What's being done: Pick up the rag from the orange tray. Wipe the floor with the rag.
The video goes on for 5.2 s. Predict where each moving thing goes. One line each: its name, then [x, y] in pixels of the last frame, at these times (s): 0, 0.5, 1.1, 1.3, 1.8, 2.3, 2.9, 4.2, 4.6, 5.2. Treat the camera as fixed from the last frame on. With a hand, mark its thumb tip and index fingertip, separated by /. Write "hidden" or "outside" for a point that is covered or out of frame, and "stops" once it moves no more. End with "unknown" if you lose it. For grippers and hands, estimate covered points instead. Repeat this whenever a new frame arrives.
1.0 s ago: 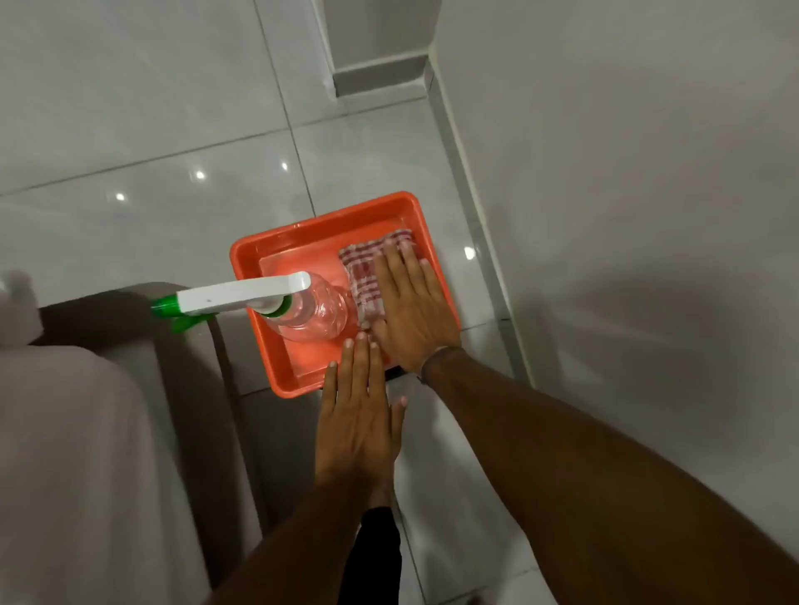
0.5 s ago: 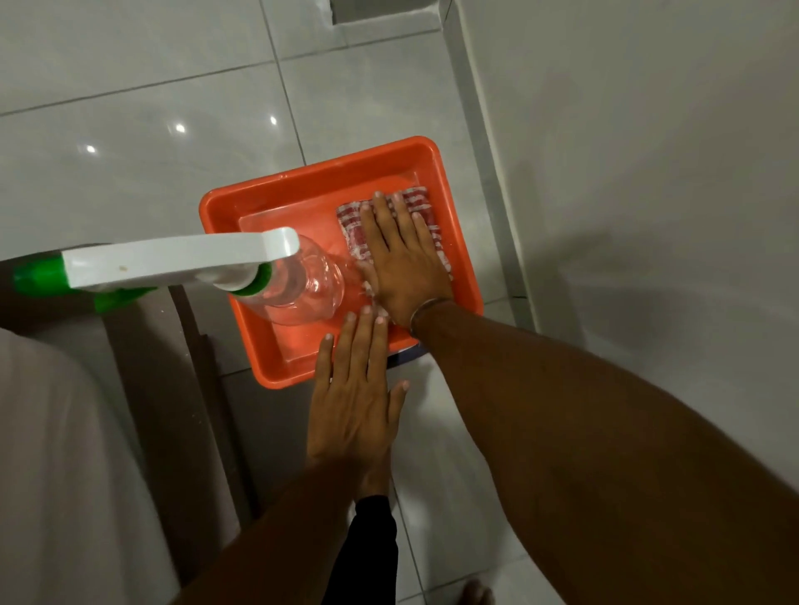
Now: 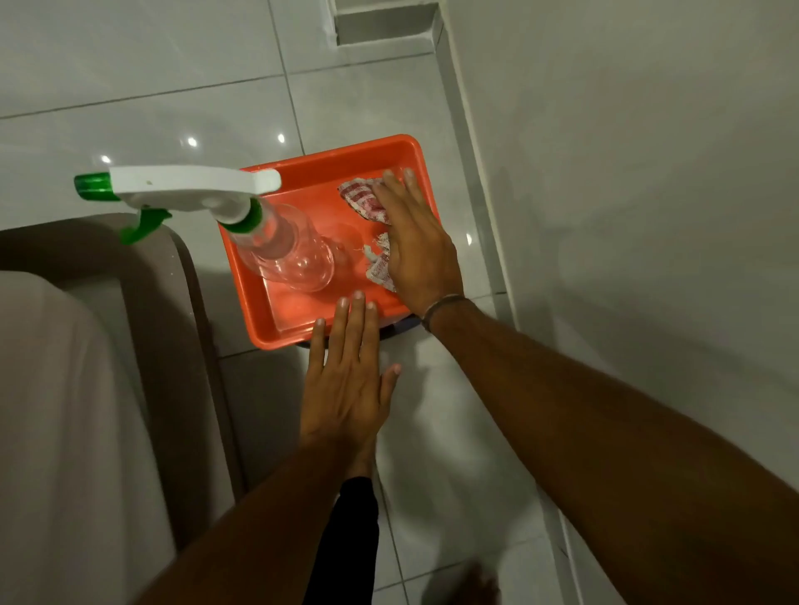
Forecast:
red and white checkered rag: [381, 225] [519, 478] [481, 451] [475, 448] [483, 408] [499, 424] [521, 510] [521, 508] [505, 443] [510, 462]
left hand: [393, 359]/[363, 306] [451, 506]/[419, 452] [463, 481]/[439, 442] [454, 469]/[431, 436] [446, 466]/[430, 436] stops
right hand: [369, 234]/[390, 189] [534, 495]/[528, 447] [470, 475]/[483, 436] [457, 469]/[466, 436] [472, 421]/[479, 393] [491, 436]/[500, 408] [510, 521]/[522, 492] [508, 520]/[524, 489] [492, 454]/[506, 425] [496, 473]/[509, 443]

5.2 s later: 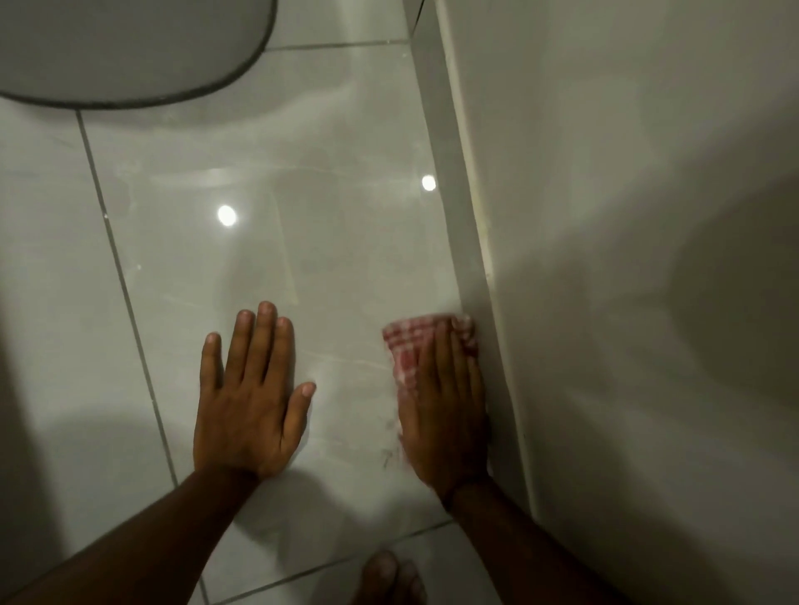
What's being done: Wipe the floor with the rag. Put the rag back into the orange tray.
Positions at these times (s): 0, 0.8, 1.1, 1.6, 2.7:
red and white checkered rag: [433, 371] [441, 410] [421, 315] [470, 450] hidden
left hand: [302, 381]/[271, 317] [302, 383]/[269, 320] [301, 382]/[270, 318] [303, 420]/[250, 334] unknown
right hand: [406, 392]/[433, 337] [419, 424]/[437, 376] [414, 343]/[424, 302] [493, 453]/[480, 411] unknown

